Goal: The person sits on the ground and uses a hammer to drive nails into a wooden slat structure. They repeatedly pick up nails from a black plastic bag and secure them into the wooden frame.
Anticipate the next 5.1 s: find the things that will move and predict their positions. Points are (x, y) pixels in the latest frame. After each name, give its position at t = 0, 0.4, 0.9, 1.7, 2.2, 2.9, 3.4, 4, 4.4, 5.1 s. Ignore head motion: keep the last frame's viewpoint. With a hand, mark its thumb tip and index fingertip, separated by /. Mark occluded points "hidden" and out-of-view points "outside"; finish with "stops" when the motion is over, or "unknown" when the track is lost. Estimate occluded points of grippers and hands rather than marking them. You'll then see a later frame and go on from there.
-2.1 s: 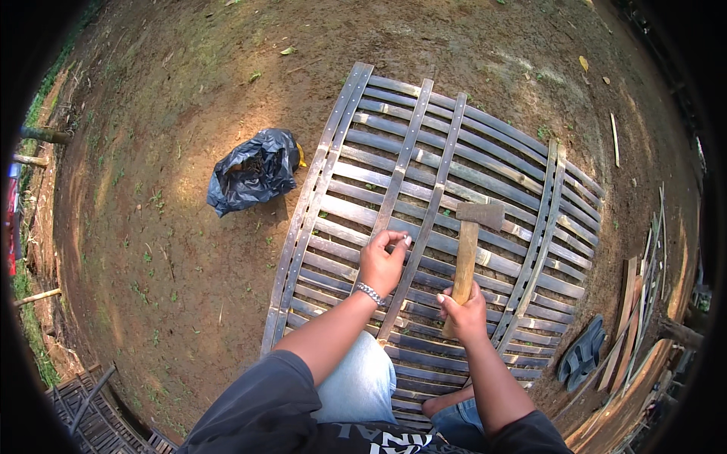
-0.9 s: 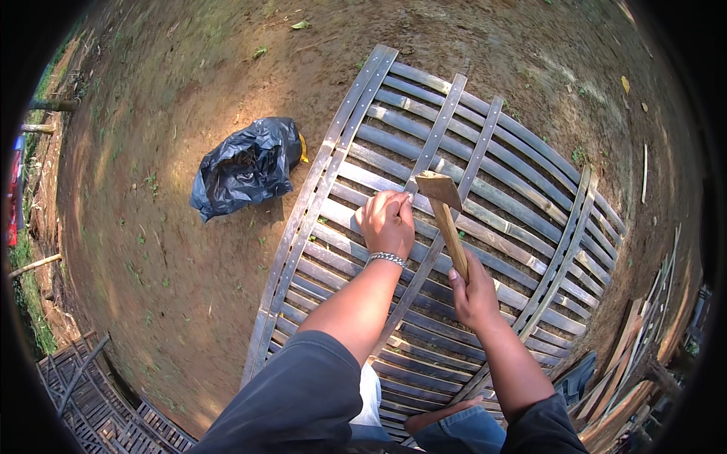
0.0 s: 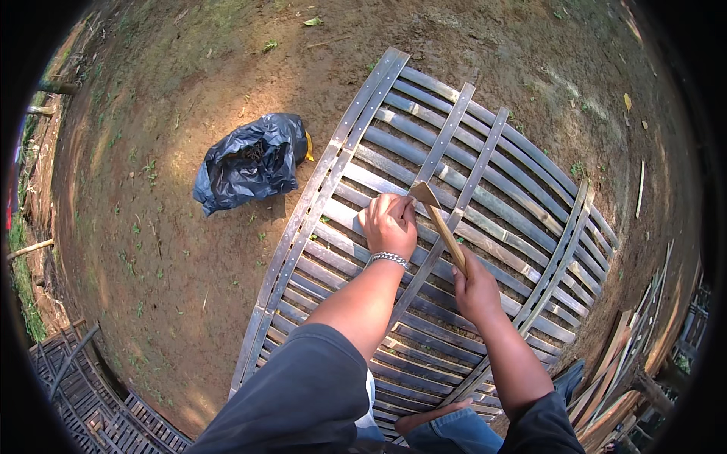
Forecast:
wooden-handled hatchet-style hammer: (441, 222) (454, 220) (464, 215) (436, 215) (456, 210) (451, 218) (491, 232) (453, 205) (475, 246) (461, 306)
left hand: (411, 205)/(409, 202) (411, 204)/(409, 201) (410, 203)/(404, 195) (394, 214)/(380, 187) (395, 217)/(383, 190) (394, 217)/(382, 189) (398, 214)/(385, 189) (397, 217)/(384, 191) (397, 212)/(383, 186) (266, 142)/(266, 139)
right hand: (456, 272)/(460, 247) (461, 270)/(466, 244) (466, 273)/(475, 248) (464, 255)/(464, 228) (473, 255)/(473, 229) (468, 260)/(471, 237) (471, 263)/(478, 235) (472, 254)/(473, 228) (462, 291)/(475, 272) (433, 338)/(446, 324)

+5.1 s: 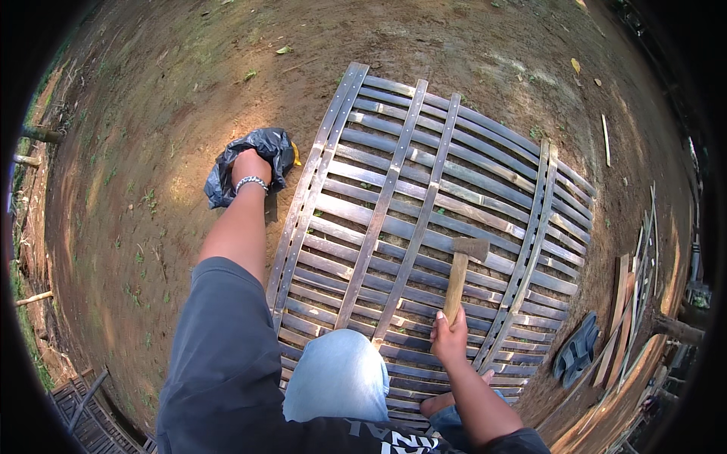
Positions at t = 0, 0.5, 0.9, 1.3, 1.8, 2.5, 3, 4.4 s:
wooden-handled hatchet-style hammer: (458, 277) (451, 274) (450, 270) (449, 263) (453, 266) (453, 236) (453, 217) (475, 212)
small metal nail: hidden hidden (221, 160) (399, 218) (425, 194) stops
left hand: (255, 159)/(254, 158) (248, 158)/(247, 158) (221, 157)/(219, 163) (398, 217)/(395, 213) (426, 196)/(423, 193) (423, 197)/(420, 197) stops
right hand: (438, 313)/(448, 299) (433, 313)/(443, 299) (434, 310)/(442, 297) (432, 303)/(441, 288) (433, 308)/(443, 292) (443, 280)/(453, 262) (462, 257)/(466, 232) (481, 258)/(486, 235)

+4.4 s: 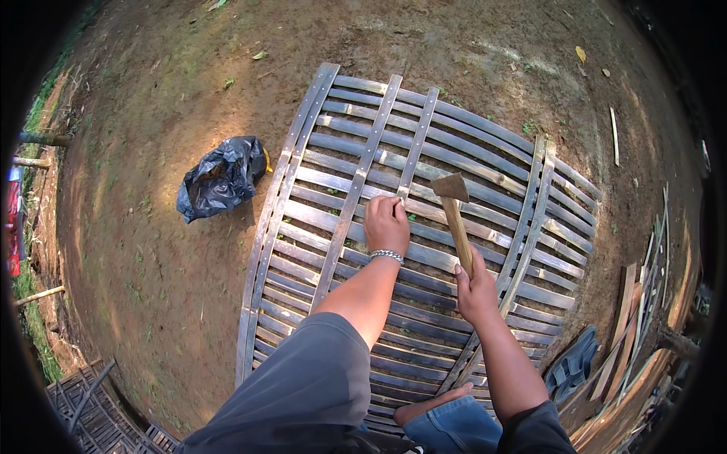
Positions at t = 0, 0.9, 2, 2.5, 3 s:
left hand: (399, 206)/(396, 200) (376, 215)/(347, 198) (389, 214)/(381, 196) (397, 203)/(391, 200) (387, 211)/(387, 207)
right hand: (458, 270)/(466, 245) (460, 254)/(457, 227) (450, 245)/(451, 233) (445, 250)/(449, 235) (445, 251)/(450, 236)

